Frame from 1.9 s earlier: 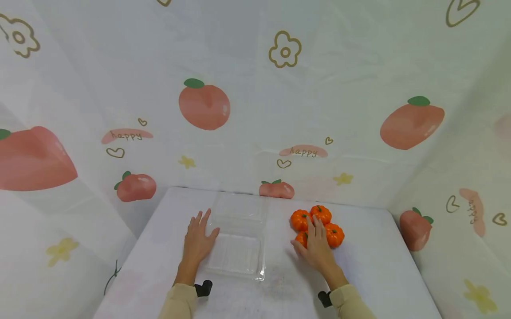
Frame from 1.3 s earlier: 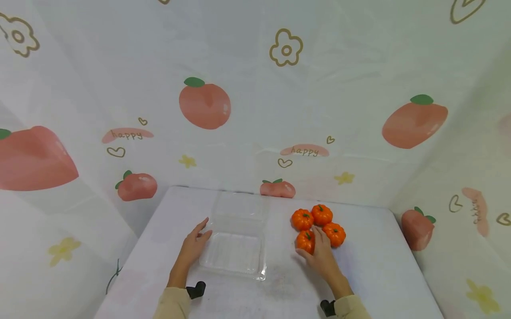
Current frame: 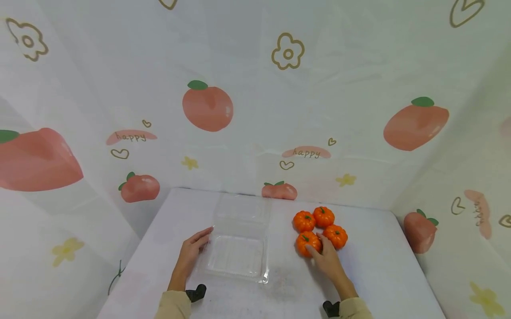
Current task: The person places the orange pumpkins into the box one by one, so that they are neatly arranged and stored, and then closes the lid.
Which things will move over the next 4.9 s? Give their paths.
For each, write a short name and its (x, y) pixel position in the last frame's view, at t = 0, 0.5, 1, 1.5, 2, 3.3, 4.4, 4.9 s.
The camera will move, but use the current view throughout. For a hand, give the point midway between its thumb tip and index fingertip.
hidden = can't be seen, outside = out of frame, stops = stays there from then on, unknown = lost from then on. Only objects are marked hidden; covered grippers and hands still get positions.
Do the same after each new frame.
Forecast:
small orange pumpkin: (308, 245) (306, 239) (301, 231) (289, 227) (282, 221) (256, 221) (237, 227) (232, 232)
right hand: (311, 240) (309, 236) (302, 228) (290, 224) (282, 220) (256, 221) (237, 229) (231, 234)

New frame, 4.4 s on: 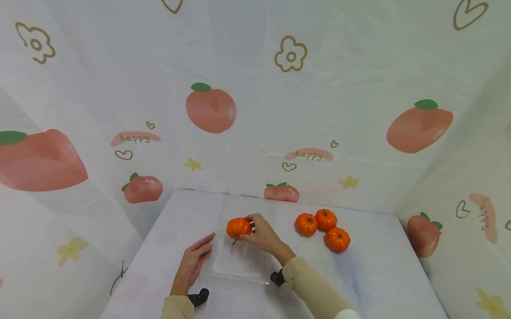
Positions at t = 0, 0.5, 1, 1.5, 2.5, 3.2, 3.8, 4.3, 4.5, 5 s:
small orange pumpkin: (239, 229) (234, 234) (232, 237) (229, 241) stops
right hand: (239, 230) (234, 236) (230, 240) (227, 240) (227, 245) (228, 238) (233, 227) (236, 226) (239, 227) unknown

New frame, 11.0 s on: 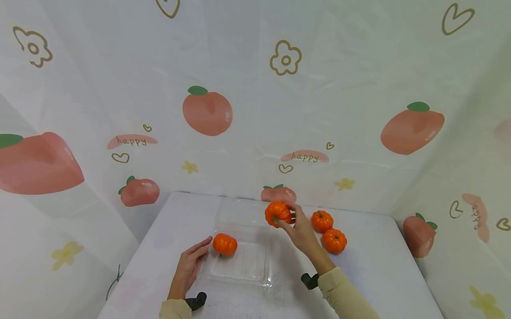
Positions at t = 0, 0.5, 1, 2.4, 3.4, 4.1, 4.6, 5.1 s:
small orange pumpkin: (278, 214) (269, 223) (260, 229) (255, 242) (253, 247) stops
right hand: (279, 214) (266, 220) (257, 228) (251, 245) (249, 248) (250, 253) (251, 243) (253, 235)

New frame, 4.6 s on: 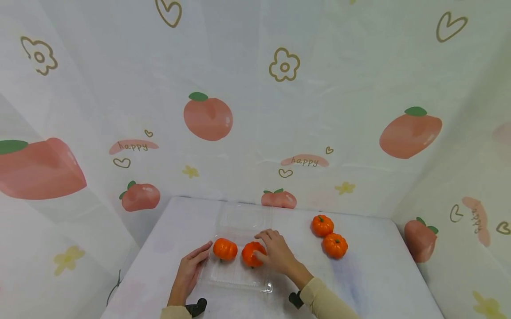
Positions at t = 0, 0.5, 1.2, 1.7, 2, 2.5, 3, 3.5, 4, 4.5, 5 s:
right hand: (252, 247) (254, 240) (266, 238) (277, 237) (285, 233) (300, 231) (318, 232) (331, 239) (332, 243) (331, 245) (329, 241)

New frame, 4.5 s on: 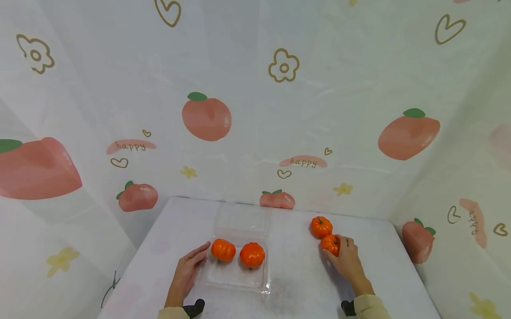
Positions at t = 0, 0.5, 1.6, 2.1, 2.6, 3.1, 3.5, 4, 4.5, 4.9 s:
small orange pumpkin: (331, 245) (328, 243) (310, 237) (303, 239) (293, 240) (279, 244) (269, 246) (255, 254) (242, 260) (232, 263)
right hand: (330, 246) (328, 242) (307, 237) (301, 239) (289, 239) (275, 244) (264, 245) (250, 253) (237, 260) (229, 263)

